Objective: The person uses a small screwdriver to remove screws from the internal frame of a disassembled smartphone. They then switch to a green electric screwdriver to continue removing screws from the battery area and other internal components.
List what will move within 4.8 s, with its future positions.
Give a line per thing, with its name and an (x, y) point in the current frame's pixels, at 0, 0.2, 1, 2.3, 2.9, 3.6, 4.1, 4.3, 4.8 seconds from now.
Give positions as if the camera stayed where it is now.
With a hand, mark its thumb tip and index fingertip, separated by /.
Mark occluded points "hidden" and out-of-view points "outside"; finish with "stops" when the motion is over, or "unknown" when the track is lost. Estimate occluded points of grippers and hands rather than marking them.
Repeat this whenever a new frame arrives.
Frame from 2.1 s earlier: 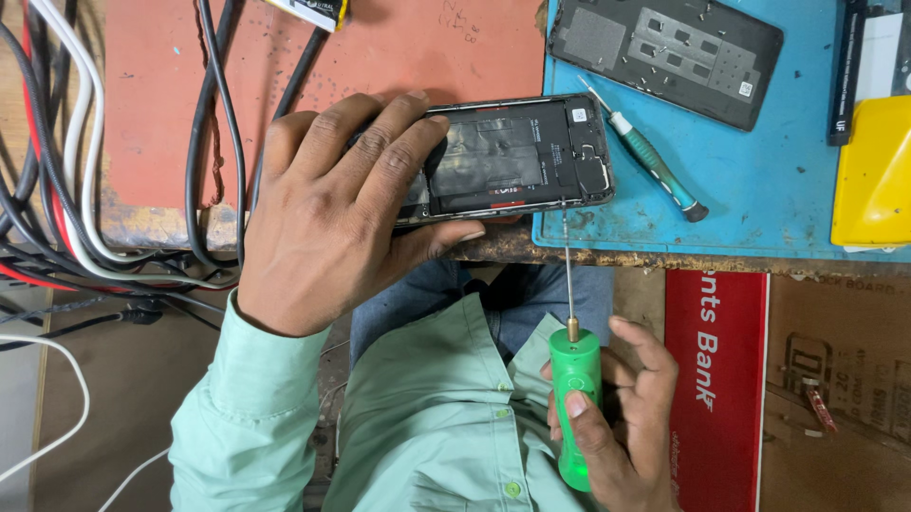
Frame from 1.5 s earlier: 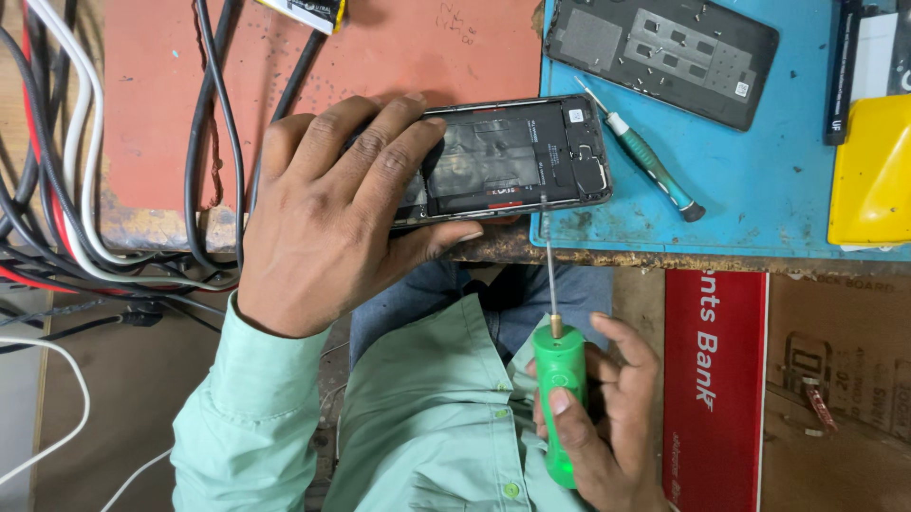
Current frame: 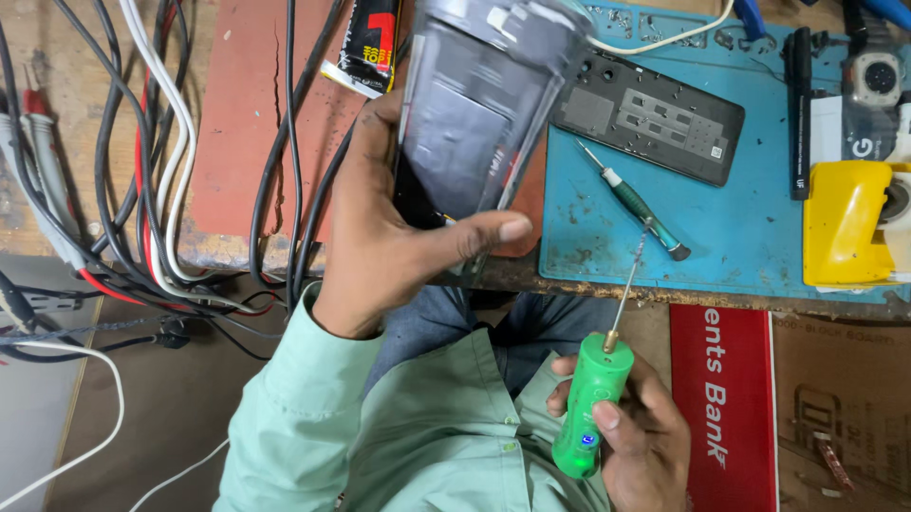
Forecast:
opened black smartphone: (470, 121) (421, 102) (348, 117) (410, 144) (404, 145) (420, 166) (421, 203) (411, 209) (411, 213)
green electric screwdriver: (596, 384) (581, 365) (573, 359) (584, 352) (559, 329) (589, 294) (555, 313) (556, 318) (533, 313)
left hand: (512, 226)/(450, 118) (446, 170)/(439, 102) (255, 130)/(391, 98) (309, 123)/(453, 141) (299, 128)/(455, 151) (307, 138)/(461, 120) (307, 155)/(416, 148) (305, 146)/(446, 114) (309, 153)/(391, 140)
right hand: (598, 403)/(598, 342) (582, 388)/(588, 324) (563, 386)/(592, 325) (573, 379)/(599, 313) (552, 359)/(579, 289) (581, 315)/(605, 253) (550, 342)/(571, 276) (552, 346)/(573, 282) (526, 335)/(545, 270)

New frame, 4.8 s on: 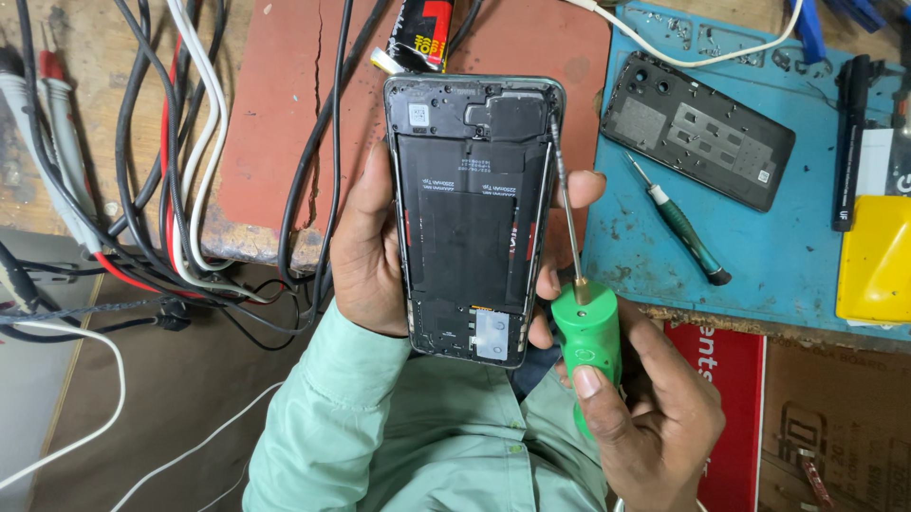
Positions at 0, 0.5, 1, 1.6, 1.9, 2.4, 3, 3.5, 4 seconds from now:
opened black smartphone: (470, 225) (469, 221) (476, 258) (437, 266) (438, 270) (443, 273) (443, 272) (444, 278) (428, 269)
green electric screwdriver: (589, 338) (595, 345) (651, 345) (727, 339) (737, 336) (733, 334) (721, 325) (712, 324) (683, 335)
left hand: (367, 152)/(457, 145) (362, 158)/(459, 157) (389, 174)/(544, 209) (369, 169)/(556, 166) (374, 168)/(565, 162) (392, 175)/(569, 176) (398, 179)/(565, 182) (397, 179)/(564, 175) (368, 160)/(541, 145)
right hand: (585, 364)/(602, 293) (589, 373)/(610, 306) (638, 371)/(673, 299) (697, 368)/(744, 287) (710, 368)/(755, 286) (708, 371)/(748, 284) (689, 357)/(735, 273) (682, 353)/(731, 271) (664, 361)/(699, 284)

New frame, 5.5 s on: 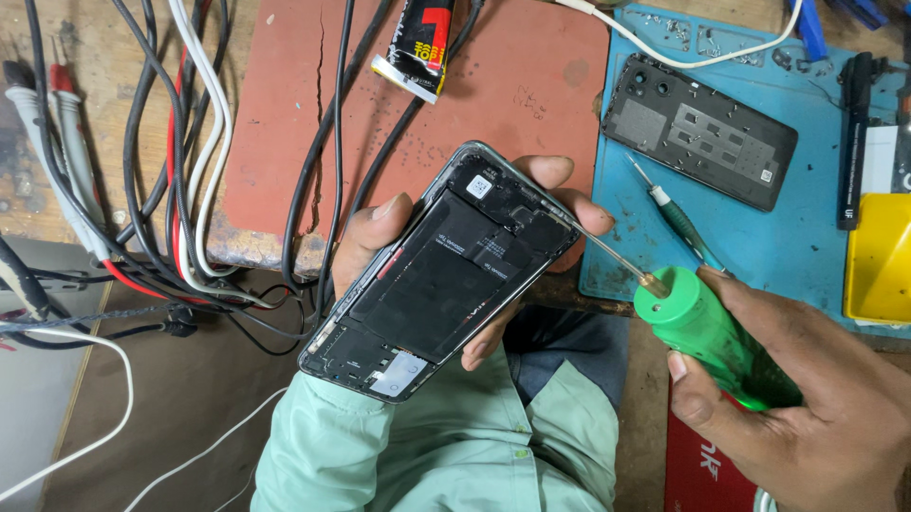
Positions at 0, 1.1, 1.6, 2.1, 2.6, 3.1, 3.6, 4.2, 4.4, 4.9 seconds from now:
opened black smartphone: (436, 273) (445, 288) (449, 290) (445, 287) (446, 286) (444, 284) (444, 291) (435, 286) stops
green electric screwdriver: (697, 326) (700, 331) (689, 317) (675, 320) (678, 322) (679, 326) (667, 322) (641, 311) (646, 314) (649, 316)
left hand: (381, 184)/(559, 170) (405, 200)/(580, 195) (413, 209)/(582, 207) (408, 205)/(574, 197) (406, 200)/(574, 190) (400, 200)/(564, 192) (407, 205)/(562, 171) (396, 198)/(556, 179) stops
right hand: (670, 358)/(714, 272) (671, 366)/(717, 278) (658, 351)/(703, 261) (649, 353)/(700, 266) (653, 354)/(705, 270) (653, 360)/(703, 276) (643, 353)/(691, 272) (608, 349)/(669, 268) (614, 352)/(675, 272) (615, 354)/(682, 275)

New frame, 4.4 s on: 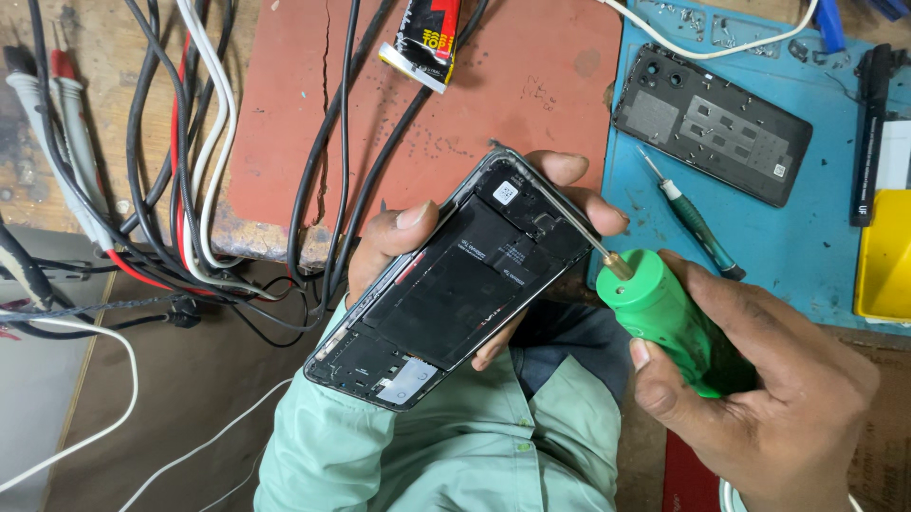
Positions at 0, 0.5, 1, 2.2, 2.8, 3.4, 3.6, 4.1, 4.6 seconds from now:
green electric screwdriver: (659, 310) (662, 312) (673, 313) (691, 337) (692, 339) (700, 345) (703, 349) (692, 337) (679, 326)
left hand: (410, 194)/(571, 174) (407, 192)/(567, 171) (416, 197)/(567, 156) (404, 185)/(568, 181) (407, 187)/(566, 181) (406, 187)/(566, 175) (406, 187)/(566, 174) (417, 190)/(577, 180) (407, 187)/(569, 183)
right hand: (626, 349)/(688, 268) (627, 350)/(696, 271) (645, 343)/(703, 266) (667, 363)/(712, 285) (662, 360)/(712, 283) (673, 369)/(724, 294) (676, 375)/(725, 298) (664, 361)/(703, 283) (649, 347)/(695, 273)

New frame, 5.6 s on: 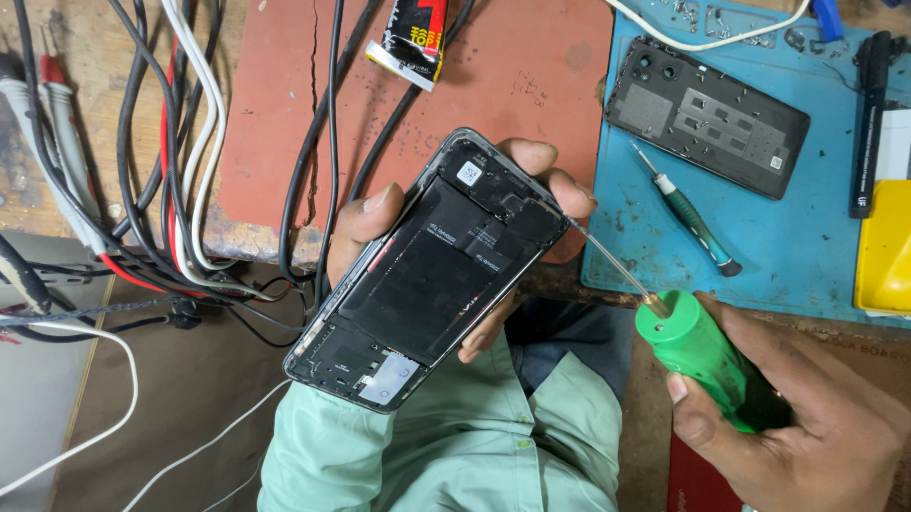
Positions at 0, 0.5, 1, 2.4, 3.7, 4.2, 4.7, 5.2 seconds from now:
opened black smartphone: (426, 270) (429, 276) (429, 279) (419, 275) (410, 275) (428, 282) (457, 390) (402, 185)
green electric screwdriver: (695, 350) (691, 345) (670, 322) (663, 323) (658, 356) (674, 350) (697, 313) (619, 296)
left hand: (375, 180)/(541, 160) (387, 186)/(546, 166) (388, 188)/(555, 172) (371, 187)/(546, 167) (360, 163)/(527, 143) (386, 175)/(554, 160) (492, 336)/(577, 240) (288, 209)/(458, 157)
right hand: (664, 373)/(721, 302) (668, 374)/(711, 293) (639, 357)/(687, 278) (633, 355)/(678, 275) (637, 384)/(676, 306) (666, 378)/(684, 311) (607, 347)/(656, 294) (545, 297)/(583, 263)

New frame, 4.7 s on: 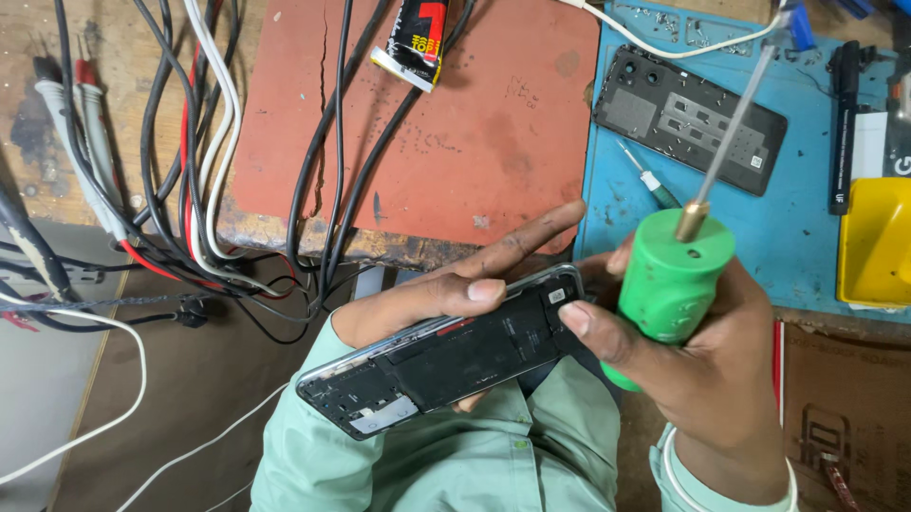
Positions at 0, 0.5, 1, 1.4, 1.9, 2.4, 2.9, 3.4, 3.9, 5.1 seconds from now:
opened black smartphone: (448, 353) (400, 165) (356, 128) (353, 134) (346, 131) (328, 138) (325, 136) (315, 150) (303, 155) (295, 180)
green electric screwdriver: (669, 282) (597, 267) (587, 350) (611, 349) (601, 346) (592, 338) (581, 336) (553, 325) (537, 338) (525, 346)
left hand: (475, 285)/(560, 219) (297, 187)/(450, 139) (261, 151)/(392, 108) (258, 160)/(405, 134) (251, 164)/(410, 128) (234, 193)/(365, 90) (235, 198)/(385, 126) (231, 221)/(381, 142) (362, 207)/(386, 137) (413, 205)/(399, 154)
right hand: (588, 316)/(632, 267) (529, 268)/(565, 240) (575, 377)/(603, 309) (597, 379)/(633, 318) (588, 376)/(622, 318) (575, 367)/(606, 306) (565, 363)/(593, 303) (534, 352)/(563, 292) (538, 362)/(543, 294) (527, 358)/(537, 289)

